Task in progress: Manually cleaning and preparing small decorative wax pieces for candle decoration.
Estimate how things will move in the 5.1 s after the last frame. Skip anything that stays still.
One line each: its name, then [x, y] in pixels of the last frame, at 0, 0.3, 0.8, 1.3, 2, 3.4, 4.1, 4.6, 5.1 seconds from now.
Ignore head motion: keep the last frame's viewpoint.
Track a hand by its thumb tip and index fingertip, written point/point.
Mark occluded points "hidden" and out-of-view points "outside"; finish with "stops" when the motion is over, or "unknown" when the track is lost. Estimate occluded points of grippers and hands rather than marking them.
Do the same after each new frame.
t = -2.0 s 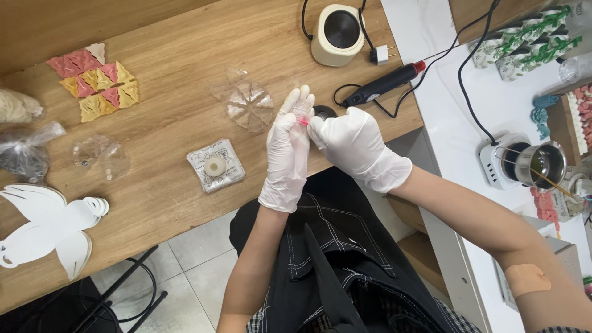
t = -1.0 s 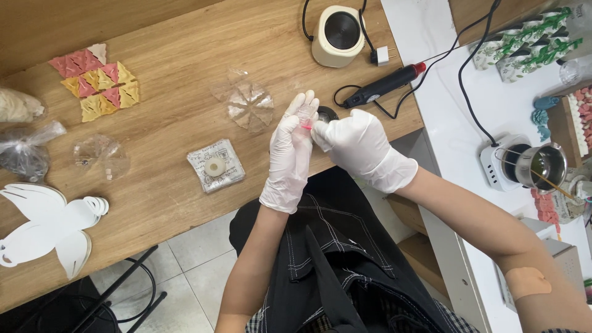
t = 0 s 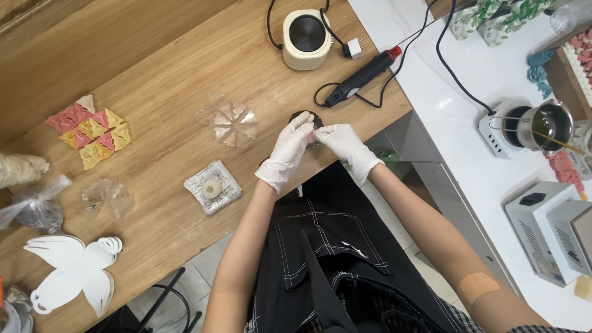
pink-tipped scraping tool: [312, 136] [313, 136] [320, 126] [318, 125] [307, 134] [308, 129] [302, 134] [304, 134] [309, 125]
left hand: [308, 123]/[309, 113] [311, 119]/[308, 109] [293, 119]/[303, 108] [291, 117]/[301, 110] [294, 114]/[304, 116] [290, 108]/[302, 113] [295, 111]/[302, 111] stops
right hand: [314, 134]/[313, 137] [320, 139]/[320, 140] [327, 127]/[327, 128] [322, 128]/[323, 128] [310, 135]/[316, 139] [311, 131]/[315, 134] [307, 136]/[312, 139] [308, 136]/[312, 137] [313, 129]/[320, 133]

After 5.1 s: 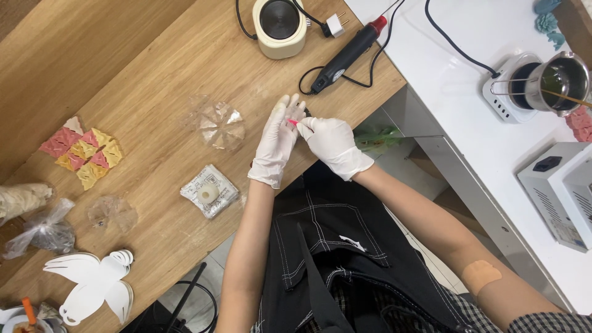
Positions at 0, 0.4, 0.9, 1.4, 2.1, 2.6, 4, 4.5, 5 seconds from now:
pink-tipped scraping tool: [294, 122] [298, 125] [295, 125] [295, 126] [304, 126] [307, 114] [327, 122] [311, 114] [304, 120]
left hand: [281, 108]/[288, 96] [291, 108]/[298, 97] [288, 108]/[294, 97] [291, 109]/[294, 99] [301, 111]/[301, 94] [288, 112]/[289, 103] [262, 106]/[287, 104] [303, 127]/[284, 105] [304, 128]/[278, 109]
right hand: [298, 125]/[306, 128] [299, 128]/[308, 132] [297, 126]/[307, 133] [296, 129]/[306, 135] [309, 131]/[314, 130] [314, 111]/[326, 117] [332, 124]/[341, 123] [319, 118]/[320, 120] [306, 121]/[313, 122]

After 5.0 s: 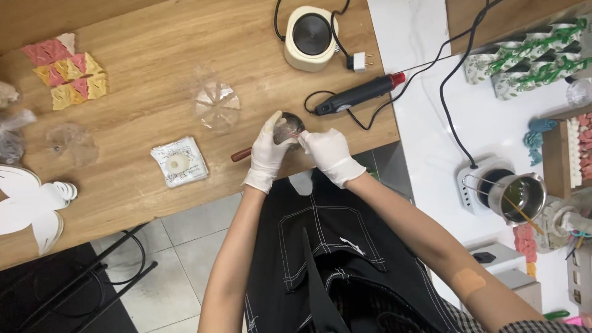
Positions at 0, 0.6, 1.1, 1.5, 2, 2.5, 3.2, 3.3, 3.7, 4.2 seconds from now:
pink-tipped scraping tool: [299, 135] [307, 126] [304, 128] [295, 129] [292, 129] [297, 125] [294, 123] [295, 123] stops
left hand: [297, 140]/[279, 113] [294, 137]/[276, 118] [270, 124]/[285, 118] [278, 121]/[291, 122] [282, 120]/[291, 118] [285, 117]/[292, 113] stops
right hand: [301, 137]/[307, 139] [310, 133]/[316, 134] [310, 133]/[308, 125] [304, 130]/[301, 125] [306, 130]/[297, 125] [313, 125]/[296, 115] [308, 124]/[300, 116] [306, 125]/[303, 122] [307, 126]/[305, 123] [315, 126]/[302, 117]

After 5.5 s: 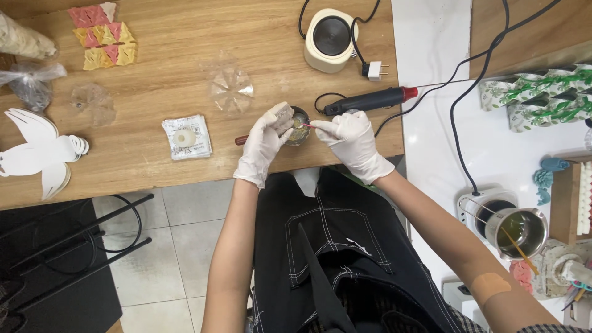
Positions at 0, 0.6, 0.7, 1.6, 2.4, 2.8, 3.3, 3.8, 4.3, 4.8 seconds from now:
pink-tipped scraping tool: [308, 126] [296, 127] [297, 128] [295, 125] [310, 119] [300, 125] [295, 122] [291, 115] [290, 116] [297, 113]
left hand: [272, 116]/[285, 104] [285, 116]/[293, 108] [284, 115]/[292, 108] [287, 114]/[292, 107] [270, 111]/[280, 110] [274, 107]/[286, 105] [277, 109]/[288, 108] [283, 104]/[294, 113] [284, 102]/[294, 104] [288, 100]/[295, 104]
right hand: [319, 128]/[315, 121] [307, 131]/[304, 128] [308, 131]/[306, 130] [307, 127]/[296, 121] [320, 123]/[315, 119] [308, 130]/[304, 123] [302, 124]/[302, 119] [300, 121]/[296, 113] [295, 122]/[297, 117] [301, 116]/[305, 112]

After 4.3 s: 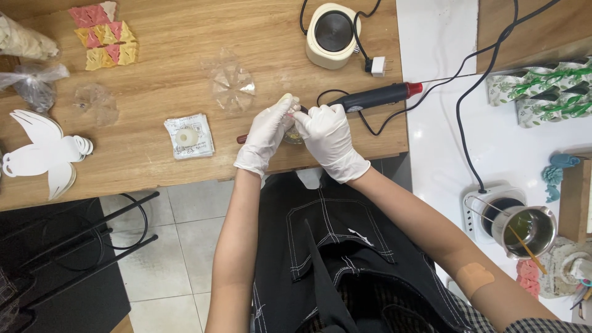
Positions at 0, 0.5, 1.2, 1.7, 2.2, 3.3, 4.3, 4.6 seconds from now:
pink-tipped scraping tool: [292, 113] [300, 110] [300, 112] [298, 115] [304, 112] [299, 116] hidden hidden
left hand: [287, 98]/[297, 101] [291, 97]/[298, 100] [283, 96]/[294, 95] [278, 98]/[288, 93] [279, 100]/[285, 97] [279, 109]/[285, 91] [284, 110]/[290, 94] [287, 113]/[291, 95]
right hand: [298, 119]/[300, 113] [304, 112]/[307, 109] [304, 118]/[303, 113] [305, 121]/[304, 114] [315, 115]/[310, 113] [307, 123]/[304, 116] [302, 118]/[303, 115] [304, 117]/[308, 119]

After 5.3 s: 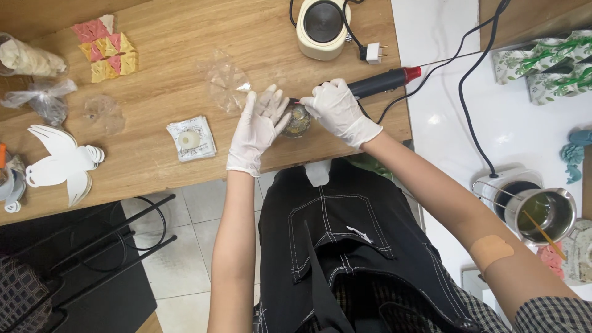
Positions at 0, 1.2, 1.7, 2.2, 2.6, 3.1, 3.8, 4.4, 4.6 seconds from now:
pink-tipped scraping tool: [296, 101] [241, 201] [166, 213] [76, 227] [189, 159] [225, 162] [213, 160] [236, 161] [237, 163]
small clear plastic triangular mold: [265, 104] [182, 124] [170, 75] hidden hidden hidden hidden hidden hidden
small clear plastic triangular mold: [204, 70] [204, 70] [204, 70] [204, 70] [201, 73] [184, 91] hidden hidden hidden
small clear plastic triangular mold: [219, 55] [219, 55] [219, 55] [219, 55] [219, 55] [219, 55] [221, 70] [208, 93] [209, 95]
left hand: [251, 94]/[273, 88] [183, 118]/[182, 112] [177, 70]/[176, 70] [186, 48]/[185, 48] [195, 72]/[190, 59] [178, 94]/[183, 95] [208, 65]/[210, 65] [203, 89]/[203, 88] [205, 81]/[204, 80]
right hand: [306, 108]/[303, 102] [283, 215]/[251, 192] unknown

